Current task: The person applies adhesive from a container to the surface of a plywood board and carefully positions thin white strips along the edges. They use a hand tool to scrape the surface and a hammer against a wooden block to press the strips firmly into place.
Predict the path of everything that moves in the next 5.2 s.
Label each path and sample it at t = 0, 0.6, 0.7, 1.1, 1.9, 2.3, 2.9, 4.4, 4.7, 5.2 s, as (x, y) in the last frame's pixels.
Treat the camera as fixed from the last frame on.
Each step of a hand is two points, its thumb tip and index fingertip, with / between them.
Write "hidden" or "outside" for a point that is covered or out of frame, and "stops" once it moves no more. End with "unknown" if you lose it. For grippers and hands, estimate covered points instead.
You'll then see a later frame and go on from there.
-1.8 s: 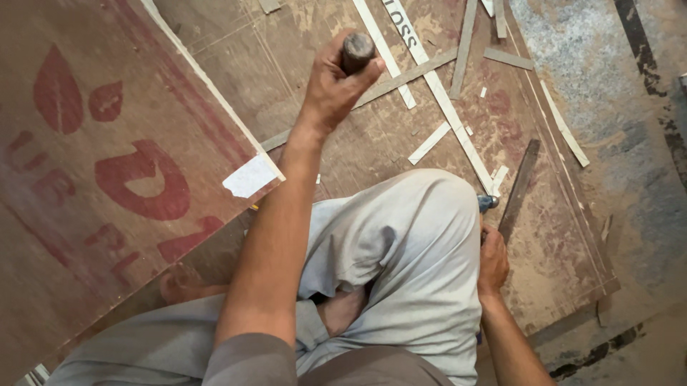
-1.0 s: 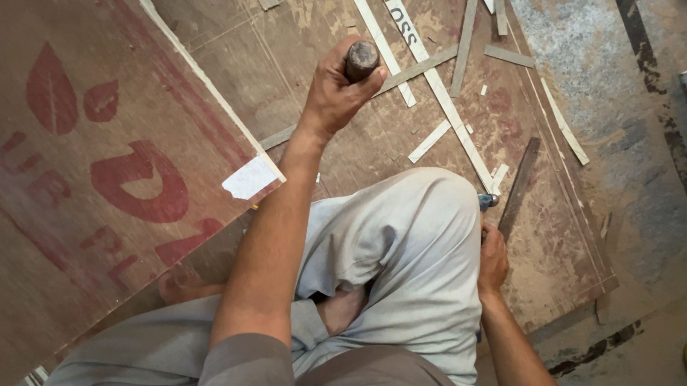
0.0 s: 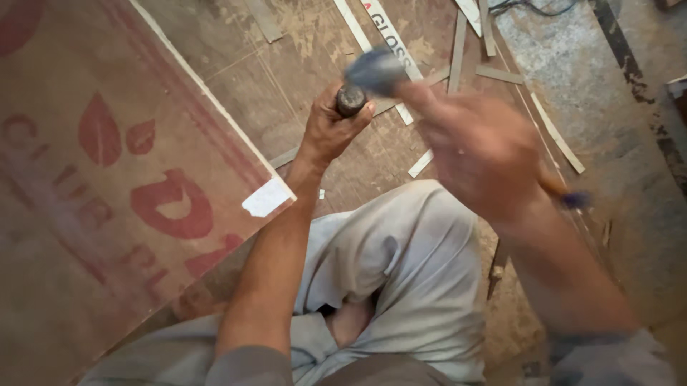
chisel with dark wooden handle: (350, 100) (297, 85) (295, 85) (337, 103) (312, 108) stops
hammer with blue head: (451, 120) (489, 214) (485, 215) (497, 204) hidden hidden hidden hidden hidden hidden
left hand: (372, 111)/(361, 105) (344, 103)/(345, 95) (339, 102)/(341, 96) (316, 116)/(316, 106) outside outside outside (98, 250)/(67, 234) (102, 239)/(81, 226) (30, 276)/(2, 263)
right hand: (431, 117)/(428, 94) (474, 207)/(482, 189) (474, 211)/(481, 195) (494, 209)/(492, 198) (312, 261)/(313, 236) (274, 291)/(269, 262) (263, 312)/(243, 284) (224, 245)/(207, 210) (217, 246)/(203, 211) (197, 222)/(184, 215)

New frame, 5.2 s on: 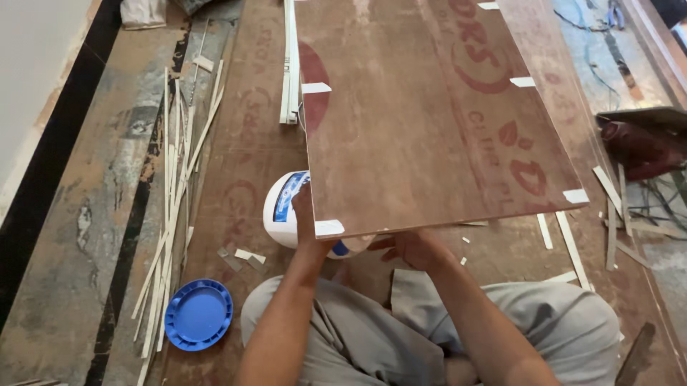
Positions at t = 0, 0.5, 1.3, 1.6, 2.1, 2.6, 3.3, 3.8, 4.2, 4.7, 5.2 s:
white adhesive jar with blue handle: (301, 212) (278, 205) (269, 205) stops
left hand: (351, 201)/(341, 186) (252, 185)/(252, 180) (217, 205)/(226, 197) (225, 200)/(234, 192) stops
right hand: (398, 232)/(377, 226) (511, 264)/(465, 238) (572, 286)/(555, 210) (577, 287)/(555, 207) (541, 282)/(532, 202) (449, 251)/(507, 214) (507, 234)/(565, 201) (509, 237)/(566, 205) (485, 239)/(535, 205) (476, 241)/(540, 204) (442, 251)/(501, 213)

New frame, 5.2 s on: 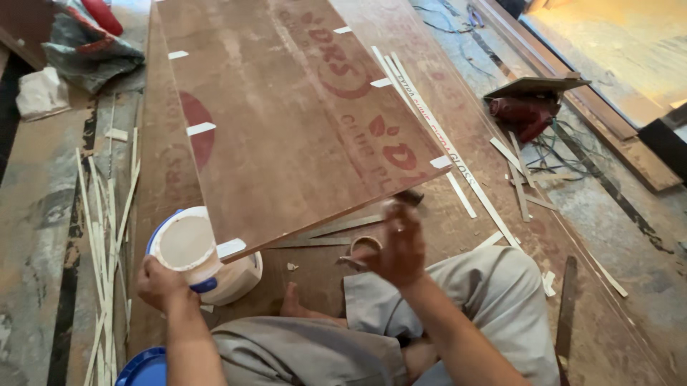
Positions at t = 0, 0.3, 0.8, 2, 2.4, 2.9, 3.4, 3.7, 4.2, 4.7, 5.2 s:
white adhesive jar with blue handle: (202, 256) (202, 256) (199, 256) (200, 257) (205, 256) (216, 251) (235, 252) (246, 242) (235, 247) (237, 243) (241, 249)
left hand: (147, 258)/(161, 250) (149, 260)/(162, 249) (145, 261)/(159, 251) (147, 262)/(161, 253) (153, 259)/(166, 251) (160, 248)/(172, 244) (268, 230)/(248, 213) (300, 229)/(297, 221) (310, 232)/(306, 225) (308, 229)/(301, 220) (243, 224)/(225, 212)
right hand: (360, 246)/(400, 197) (348, 243)/(387, 194) (323, 266)/(358, 209) (369, 237)/(414, 185) (366, 232)/(414, 188) (323, 288)/(322, 231) (321, 271)/(313, 229) (343, 265)/(332, 231) (352, 248)/(339, 233) (334, 274)/(335, 259) (403, 292)/(385, 230)

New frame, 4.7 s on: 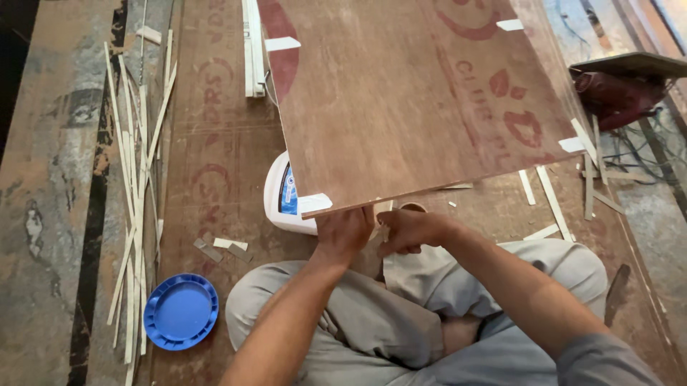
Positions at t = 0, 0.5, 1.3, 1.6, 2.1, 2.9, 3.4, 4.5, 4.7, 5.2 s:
white adhesive jar with blue handle: (290, 196) (298, 206) (273, 189) (275, 191) (278, 192) (303, 204) (297, 203) (262, 190) stops
left hand: (367, 197)/(360, 186) (306, 179)/(287, 162) (236, 182)/(229, 169) (237, 182)/(229, 170) (246, 184)/(235, 170) (384, 199)/(375, 186) (385, 203)/(376, 195) (215, 181)/(215, 180) stops
right hand: (381, 248)/(380, 232) (476, 292)/(457, 218) (353, 258)/(425, 200) (404, 237)/(476, 188) (373, 243)/(426, 200) (384, 250)/(387, 218) (381, 252)/(374, 220) (447, 301)/(426, 215) (444, 301)/(436, 198) (296, 274)/(365, 214)

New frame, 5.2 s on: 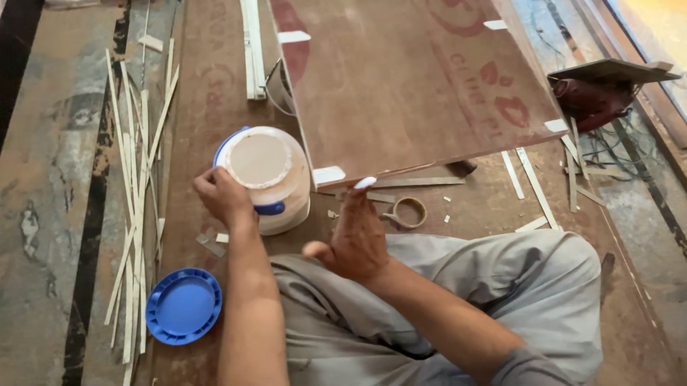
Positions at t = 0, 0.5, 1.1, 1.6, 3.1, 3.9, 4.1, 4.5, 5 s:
right hand: (300, 247)/(364, 182) (300, 249)/(340, 200) (287, 254)/(316, 192) (338, 227)/(378, 169) (393, 221)/(437, 165) (359, 235)/(404, 167) (337, 245)/(370, 181) (348, 241)/(390, 172) (282, 223)/(281, 168)

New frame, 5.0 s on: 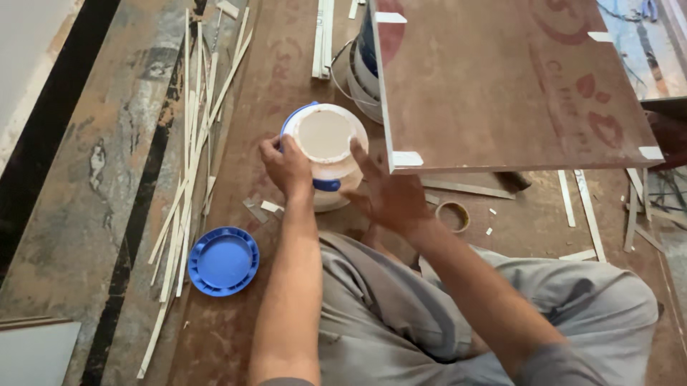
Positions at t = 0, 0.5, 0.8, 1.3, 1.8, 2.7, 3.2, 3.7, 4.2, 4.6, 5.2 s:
white adhesive jar with blue handle: (325, 153) (323, 153) (325, 151) (322, 152) (324, 157) (323, 158) (319, 154) (316, 160) (304, 161) (321, 159) (323, 158)
left hand: (285, 138)/(282, 142) (284, 135)/(280, 140) (284, 135)/(280, 139) (283, 136)/(280, 140) (285, 138)/(281, 140) (287, 141)/(285, 142) (283, 140)/(279, 142) (280, 142)/(277, 146) (266, 144)/(262, 148) (281, 143)/(278, 145) (283, 142)/(283, 144)
right hand: (342, 201)/(353, 148) (340, 191)/(336, 149) (335, 195)/(334, 148) (329, 196)/(341, 142) (349, 190)/(339, 157) (459, 205)/(529, 172) (348, 227)/(389, 177) (485, 202)/(545, 171) (504, 200)/(565, 173) (386, 223)/(429, 175) (399, 218)/(448, 175)

